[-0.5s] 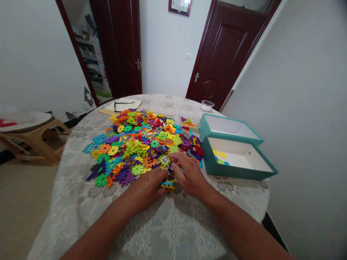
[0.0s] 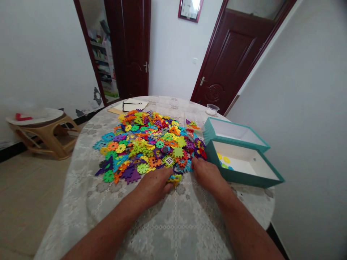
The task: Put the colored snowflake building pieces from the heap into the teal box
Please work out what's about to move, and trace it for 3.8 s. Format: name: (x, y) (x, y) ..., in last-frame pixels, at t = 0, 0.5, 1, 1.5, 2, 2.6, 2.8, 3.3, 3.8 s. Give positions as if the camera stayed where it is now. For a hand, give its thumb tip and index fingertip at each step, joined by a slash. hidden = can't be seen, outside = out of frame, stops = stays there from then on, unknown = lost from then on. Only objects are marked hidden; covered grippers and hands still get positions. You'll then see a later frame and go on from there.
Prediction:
stack of multicolored square pieces: (175, 179) (170, 178) (172, 176) (171, 178) (170, 178) (170, 174) (169, 174) (169, 179) (166, 181)
lime green square piece: (178, 152) (178, 152) (178, 152) (177, 153) (179, 151) (176, 158) (171, 162) (172, 163) (170, 174)
left hand: (170, 185)/(172, 182) (167, 186)/(170, 176) (167, 186)/(174, 169) (167, 184)/(168, 179) (166, 182)/(167, 178) (165, 180)/(169, 164) (164, 180)/(168, 171) (164, 186)/(167, 180) (160, 184)/(163, 180)
right hand: (197, 168)/(193, 165) (181, 176)/(175, 175) (181, 173)/(174, 175) (178, 162)/(176, 152) (184, 155)/(181, 152) (178, 160)/(176, 160) (173, 164)/(172, 164) (175, 165)/(170, 164) (179, 176)/(172, 177)

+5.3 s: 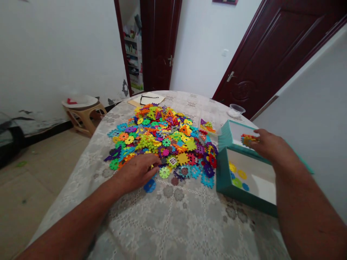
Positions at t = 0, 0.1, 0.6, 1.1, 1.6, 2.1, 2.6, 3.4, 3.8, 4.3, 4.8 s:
stack of multicolored square pieces: (250, 139) (243, 143) hidden hidden hidden hidden hidden hidden hidden hidden hidden
light blue square lattice piece: (183, 172) (183, 172) (183, 172) (177, 175) (172, 183) (176, 171) (173, 172) (158, 170) (157, 177) (159, 178) (160, 178)
red square piece: hidden hidden hidden hidden hidden (168, 183) (159, 181) (154, 163) (159, 172) (164, 174) (162, 174)
dark purple square frame piece: hidden hidden hidden hidden hidden hidden (169, 182) (169, 182) (169, 182) (168, 190) (169, 189)
left hand: (157, 167)/(160, 167) (159, 168)/(163, 167) (170, 176)/(173, 173) (168, 175)/(172, 172) (166, 182)/(170, 180) (171, 177)/(174, 169) (158, 177)/(168, 176) (156, 169)/(160, 162) (151, 173)/(158, 172) (157, 175)/(163, 172) (153, 176)/(159, 173)
right hand: (249, 142)/(253, 134) (247, 140)/(250, 131) (185, 181)/(188, 167) (184, 185)/(181, 183) (178, 191)/(179, 189) (180, 174)/(183, 176) (178, 178)/(178, 177) (180, 172)/(177, 160) (182, 168)/(180, 162) (171, 179)/(168, 177) (172, 187)/(169, 182)

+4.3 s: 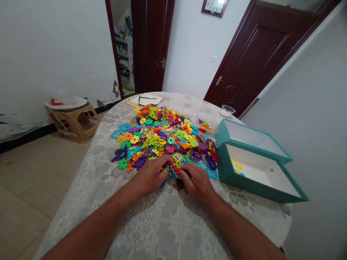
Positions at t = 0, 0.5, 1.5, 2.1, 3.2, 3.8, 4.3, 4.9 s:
light blue square lattice piece: (172, 171) (171, 171) (177, 177) (177, 176) hidden hidden hidden hidden
dark purple square frame piece: (180, 182) (180, 181) (181, 172) (179, 171) hidden hidden hidden hidden
left hand: (168, 169)/(173, 167) (165, 171)/(170, 168) (170, 176)/(175, 171) (172, 177)/(178, 170) (112, 135)/(116, 136) (145, 151)/(139, 150) (167, 157)/(164, 153) (177, 150)/(181, 151)
right hand: (182, 171)/(178, 170) (183, 179)/(179, 175) (187, 174)/(183, 174) (178, 182)/(173, 169) (233, 128)/(234, 128) (172, 180)/(172, 163) (174, 177)/(175, 164) (192, 164)/(187, 158)

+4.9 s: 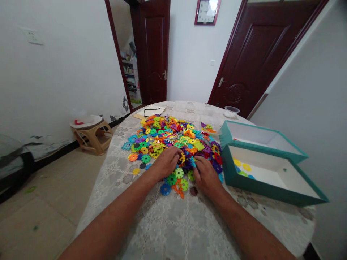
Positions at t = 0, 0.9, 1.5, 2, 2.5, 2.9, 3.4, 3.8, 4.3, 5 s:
purple open square piece: hidden (187, 165) (183, 168) (190, 167) (190, 167) (190, 167) (190, 167) (189, 167) (196, 172) (237, 133)
left hand: (179, 155)/(183, 155) (174, 168)/(179, 161) (174, 161)/(176, 162) (166, 155)/(168, 158) (167, 160)/(170, 151) (166, 158)/(169, 154) (168, 159)/(170, 154) (162, 154)/(163, 149) (153, 148)/(154, 145) (147, 148)/(149, 142)
right hand: (195, 168)/(190, 163) (194, 165)/(190, 162) (190, 170)/(186, 169) (198, 166)/(196, 168) (201, 161)/(200, 164) (203, 160)/(201, 160) (192, 167)/(193, 158) (190, 168)/(191, 164) (200, 174)/(196, 170) (241, 137)/(242, 135)

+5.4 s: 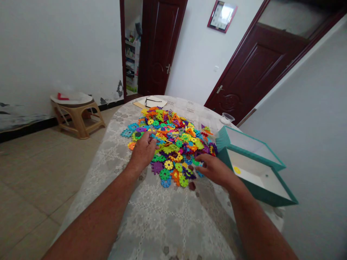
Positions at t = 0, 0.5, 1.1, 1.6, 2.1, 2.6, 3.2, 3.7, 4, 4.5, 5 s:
purple triangle piece: (188, 173) (189, 173) (192, 168) (223, 162) (218, 127) (203, 119) stops
light blue triangle piece: hidden hidden hidden hidden hidden (163, 147) (164, 148) (165, 150) (174, 153) (209, 122) (208, 130)
left hand: (156, 140)/(157, 134) (160, 141)/(160, 137) (163, 143)/(162, 140) (164, 144)/(163, 143) (164, 146)/(164, 145) (162, 146)/(161, 148) (161, 147)/(160, 150) (163, 149)/(163, 150) (173, 153)/(171, 155) (166, 159)/(166, 155) (166, 160)/(168, 152)
right hand: (197, 166)/(195, 163) (187, 178)/(188, 174) (196, 173)/(190, 162) (229, 157)/(226, 157) (225, 129)/(222, 128) (189, 152)/(186, 146) (177, 161)/(174, 151) (184, 157)/(181, 149) (180, 157)/(178, 157) (214, 126)/(212, 124) (186, 160)/(185, 154)

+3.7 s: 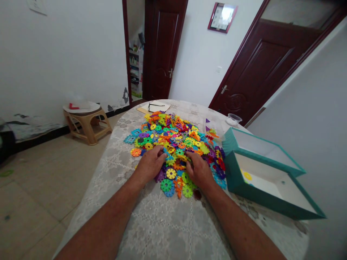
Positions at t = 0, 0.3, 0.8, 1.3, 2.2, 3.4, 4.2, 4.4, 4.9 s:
light blue triangle piece: (168, 155) (177, 159) (214, 124) (213, 133) stops
lime green toothed piece: hidden hidden (171, 158) (172, 160) (172, 155) (175, 159) (162, 152) (164, 154) (173, 166)
left hand: (166, 155)/(165, 156) (175, 159)/(173, 162) (169, 164)/(169, 160) (169, 166)/(172, 158) (168, 155)/(173, 151) (172, 157)/(176, 154) (158, 151)/(160, 144) (160, 153)/(162, 148) (168, 166)/(174, 162)
right hand: (188, 162)/(185, 153) (184, 164)/(181, 163) (219, 128)/(216, 126) (191, 166)/(189, 160) (188, 166)/(186, 163) (190, 165)/(187, 164) (173, 183)/(169, 171) (177, 178)/(172, 171) (190, 164)/(186, 163)

